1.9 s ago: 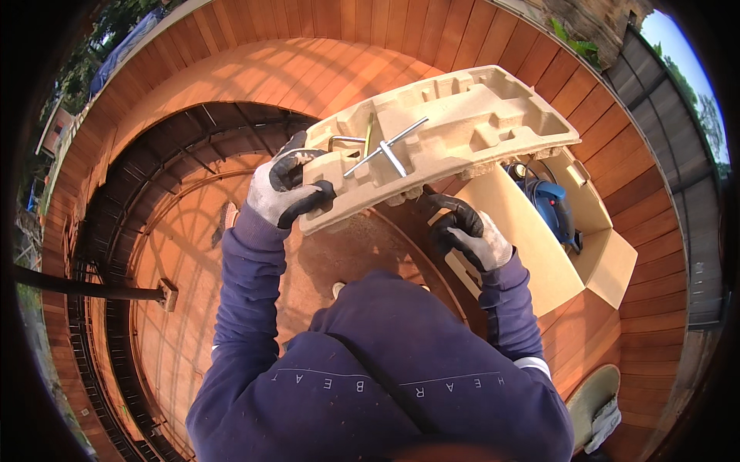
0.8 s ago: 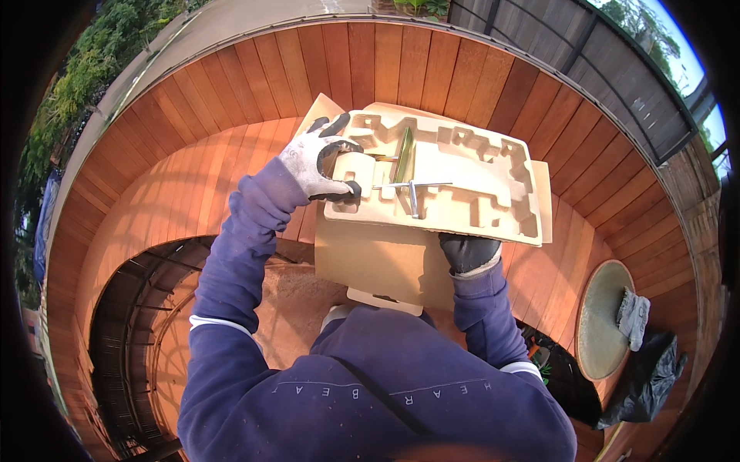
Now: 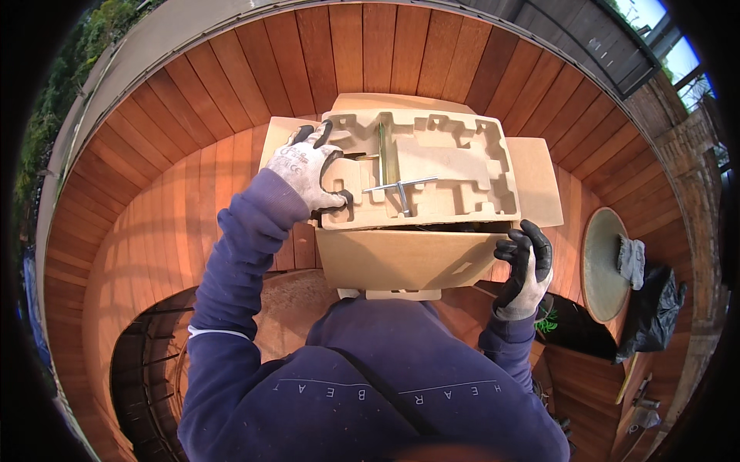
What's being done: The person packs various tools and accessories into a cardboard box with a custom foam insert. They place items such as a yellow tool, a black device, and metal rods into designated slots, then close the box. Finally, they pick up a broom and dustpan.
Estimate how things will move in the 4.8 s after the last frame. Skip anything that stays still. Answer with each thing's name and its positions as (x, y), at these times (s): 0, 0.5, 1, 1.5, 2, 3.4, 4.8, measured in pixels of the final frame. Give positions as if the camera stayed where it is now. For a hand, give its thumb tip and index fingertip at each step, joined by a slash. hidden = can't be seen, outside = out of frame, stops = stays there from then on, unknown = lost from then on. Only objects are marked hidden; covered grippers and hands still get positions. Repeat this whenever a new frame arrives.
molded pulp tray insert: (419, 169) (408, 174) (407, 175) (406, 170) (406, 170) (414, 176) (423, 116)
silver T-handle wrench: (400, 187) (394, 191) (396, 192) (513, 162) (485, 175) (454, 140) (504, 229)
brass-colored metal guide fence: (385, 154) (378, 159) (376, 162) (376, 162) (376, 162) (379, 159) (346, 105)
left hand: (341, 199)/(335, 153) (341, 198)/(334, 152) (340, 199)/(335, 157) (352, 225)/(337, 165) (333, 229)/(333, 176) (331, 202)/(346, 169) (287, 178)/(301, 117)
right hand: (526, 242)/(529, 222) (471, 204)/(482, 167) (430, 200)/(425, 167) (539, 184)/(538, 166) (512, 190)/(501, 179) (490, 141)/(478, 137) (558, 222)/(563, 215)

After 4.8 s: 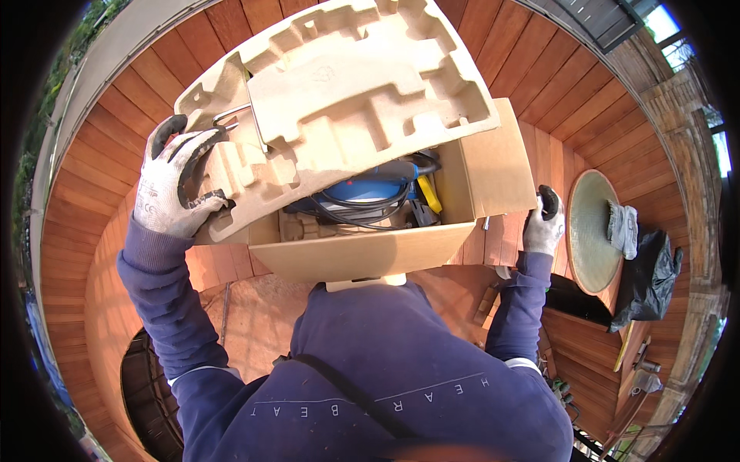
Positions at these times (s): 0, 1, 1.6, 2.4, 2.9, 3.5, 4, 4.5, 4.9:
molded pulp tray insert: (335, 110) (271, 121) (282, 143) (286, 152) (286, 152) (241, 91) (232, 96) (230, 113) (296, 155)
brass-colored metal guide fence: (254, 110) (234, 125) (260, 131) (264, 140) (261, 141) (197, 116) (204, 113) (212, 114) (271, 139)
gray metal plate with two holes: hidden hidden (330, 80) (338, 97) (337, 102) (246, 46) (255, 45) (272, 51) hidden
black grooved plastic block: (423, 215) (423, 215) (423, 215) (423, 215) (423, 215) (423, 215) (399, 189) (447, 173) (345, 86)
left hand: (215, 200)/(214, 132) (219, 203)/(208, 149) (223, 205)/(228, 144) (226, 209)/(230, 152) (226, 210)/(230, 155) (188, 198)/(174, 143) (198, 197)/(181, 140) (199, 193)/(188, 137) (229, 215)/(233, 153)
right hand: (538, 196)/(544, 188) (428, 145)/(421, 128) (384, 101)/(360, 66) (379, 115)/(372, 93) (393, 123)/(371, 107) (445, 137)/(446, 119) (409, 203)/(424, 186) (516, 194)/(486, 137) (423, 111)/(394, 84)

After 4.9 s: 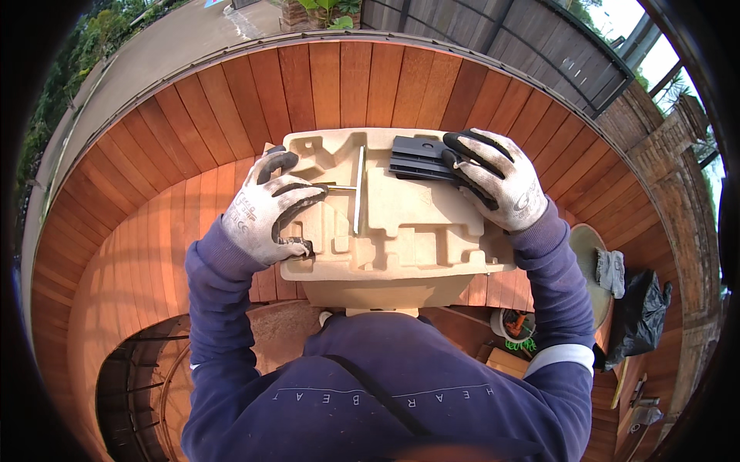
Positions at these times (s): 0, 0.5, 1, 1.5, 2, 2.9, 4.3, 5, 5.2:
molded pulp tray insert: (391, 206) (392, 219) (392, 221) (386, 219) (384, 222) (380, 212) (369, 210) (379, 212) (381, 209)
brass-colored metal guide fence: (357, 189) (365, 205) (366, 209) (355, 203) (351, 205) (341, 198) (345, 199) stops
black grooved plastic block: (423, 159) (427, 190) (428, 191) (420, 183) (413, 183) (518, 193) (469, 183) (490, 211) (490, 209)
left hand: (298, 247)/(317, 194) (304, 254)/(328, 205) (308, 256)/(330, 207) (298, 254)/(319, 206) (296, 253)/(316, 207) (288, 254)/(309, 205) (294, 257)/(314, 206) (306, 252)/(317, 200) (308, 250)/(311, 198)
right hand: (469, 184)/(456, 163) (441, 205)/(431, 173) (439, 198)/(437, 165) (447, 181)/(441, 153) (429, 201)/(415, 161) (546, 203)/(503, 168) (450, 195)/(487, 162) (481, 219)/(489, 201) (478, 218)/(490, 202)

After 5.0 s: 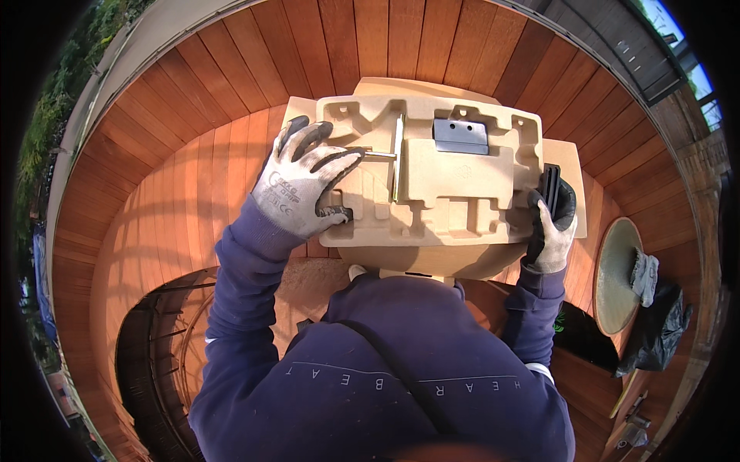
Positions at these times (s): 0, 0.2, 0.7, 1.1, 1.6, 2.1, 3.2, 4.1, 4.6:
molded pulp tray insert: (428, 173) (431, 170) (432, 167) (431, 168) (429, 104) (434, 127) (428, 178) stops
silver T-handle wrench: (544, 249) (544, 249) (544, 249) (544, 249) (544, 249) (544, 249) hidden (576, 250) (549, 198)
brass-colored metal guide fence: (395, 156) (395, 156) (397, 154) (396, 151) (370, 81) (390, 105) (399, 153) stops
gray metal plate with two holes: (460, 136) (459, 136) (460, 135) (456, 139) (440, 48) (452, 82) (456, 150) stops
black grooved plastic block: (550, 191) (551, 188) (546, 188) (528, 180) (565, 171) (551, 201) hidden hidden hidden
left hand: (341, 212)/(357, 154) (343, 209)/(351, 152) (339, 203)/(355, 149) (343, 193)/(356, 149) (309, 155)/(312, 88) (333, 170)/(344, 110) (345, 191)/(359, 149) (347, 230)/(353, 203) (336, 236)/(336, 199)
right hand: (537, 197)/(547, 178) (533, 195)/(547, 179) (527, 197)/(549, 176) (513, 191)/(539, 168) (559, 179)/(564, 156) (541, 203)/(552, 185) (518, 233)/(523, 212) (568, 258)/(567, 250) (555, 227)/(562, 195)

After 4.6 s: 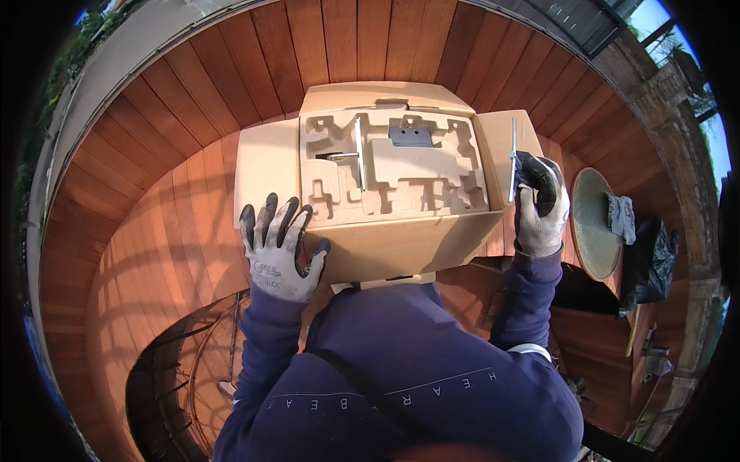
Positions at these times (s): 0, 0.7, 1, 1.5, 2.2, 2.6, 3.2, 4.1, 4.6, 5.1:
silver T-handle wrench: (513, 159) (465, 149) (460, 158) (431, 187) (414, 191) (415, 202) (423, 188) (416, 202) (399, 202) (399, 198)
right hand: (525, 187)/(524, 156) (485, 150)/(479, 139) (491, 164)/(474, 147) (456, 177)/(440, 169) (435, 189)/(419, 179) (451, 213)/(424, 192) (448, 188)/(435, 165) (426, 204)/(419, 166) (421, 207)/(411, 181) (421, 198)/(411, 182)

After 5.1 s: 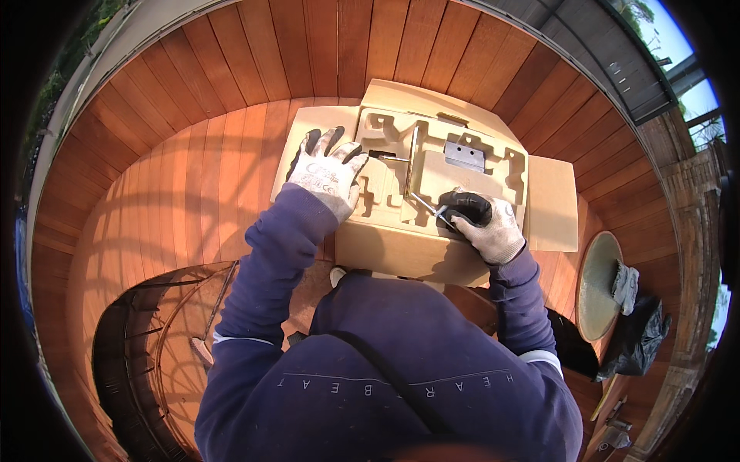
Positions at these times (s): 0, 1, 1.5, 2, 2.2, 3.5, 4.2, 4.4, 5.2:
molded pulp tray insert: (437, 173) (443, 180) (466, 121) (438, 181) stops
silver T-handle wrench: (435, 213) (560, 198) (501, 224) hidden hidden hidden hidden hidden hidden
brass-colored metal guide fence: (410, 161) (416, 155) (416, 98) (407, 154) (407, 155) (398, 160) (411, 164) (415, 161) (421, 157)
gray metal plate with two holes: (465, 156) (471, 154) (482, 82) (464, 159) (464, 159) (479, 157) stops
left hand: (352, 182)/(362, 153) (362, 190)/(385, 147) (349, 150)/(368, 96) (358, 195)/(382, 158) (357, 195)/(380, 156) (342, 195)/(333, 175) (334, 200)/(330, 203) (343, 207)/(333, 198) (393, 193)/(395, 143)
right hand: (456, 219)/(450, 201) (555, 203)/(553, 190) (508, 235)/(511, 221) (526, 223)/(540, 195) (496, 236)/(503, 207) (418, 176)/(403, 152) (429, 153)/(409, 151) (443, 146)/(422, 137) (486, 225)/(493, 187)

